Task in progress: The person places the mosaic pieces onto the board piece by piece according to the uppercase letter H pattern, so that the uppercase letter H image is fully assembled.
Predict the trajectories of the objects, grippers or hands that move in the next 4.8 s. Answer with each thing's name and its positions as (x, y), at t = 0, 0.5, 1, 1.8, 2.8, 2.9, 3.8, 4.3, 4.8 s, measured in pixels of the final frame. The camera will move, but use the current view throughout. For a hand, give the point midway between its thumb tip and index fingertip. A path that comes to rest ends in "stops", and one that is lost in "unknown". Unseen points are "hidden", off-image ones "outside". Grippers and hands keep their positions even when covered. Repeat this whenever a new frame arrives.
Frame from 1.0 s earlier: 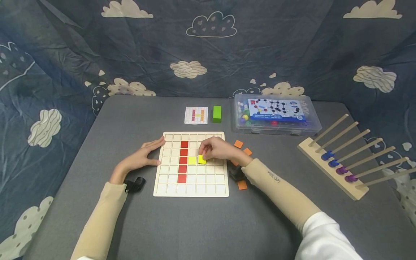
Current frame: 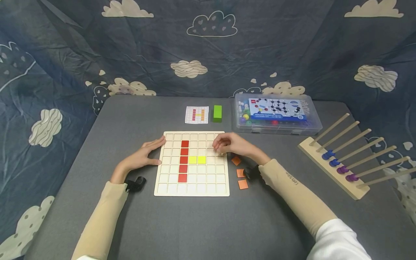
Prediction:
orange square tile: (247, 151) (247, 151) (247, 151) (248, 152) (213, 143) stops
right hand: (221, 149) (251, 144) (254, 147) (253, 150) (219, 140) (217, 140) (220, 140) (237, 142) (243, 151)

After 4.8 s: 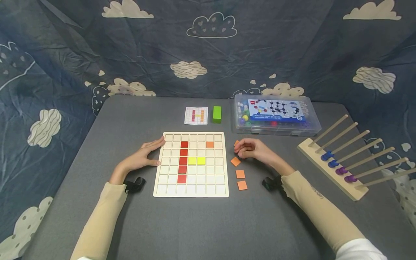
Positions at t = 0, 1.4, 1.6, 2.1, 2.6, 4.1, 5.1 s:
orange square tile: (235, 161) (224, 154) (216, 152) (210, 152) stops
orange square tile: (240, 174) (240, 174) (240, 174) (240, 174) (240, 174) (240, 174) (232, 167)
right hand: (242, 152) (230, 150) (222, 149) (217, 150) (221, 149) (245, 173) (236, 164)

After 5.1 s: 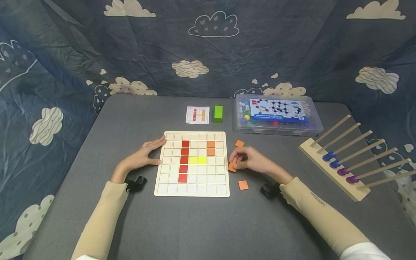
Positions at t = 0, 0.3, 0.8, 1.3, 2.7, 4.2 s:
orange square tile: (233, 167) (222, 162) (212, 160) stops
orange square tile: (243, 185) (243, 185) (243, 185) (243, 185) (243, 185) (217, 170)
right hand: (237, 164) (227, 158) (217, 157) (218, 156) (246, 177) (222, 167)

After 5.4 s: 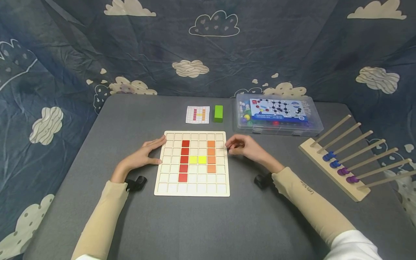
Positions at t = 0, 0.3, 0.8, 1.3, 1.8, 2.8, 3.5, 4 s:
orange square tile: (239, 144) (239, 144) (240, 144) (241, 145) (237, 148) (213, 178) stops
right hand: (233, 148) (242, 141) (246, 142) (246, 146) (243, 145) (220, 173) (234, 151) (265, 131)

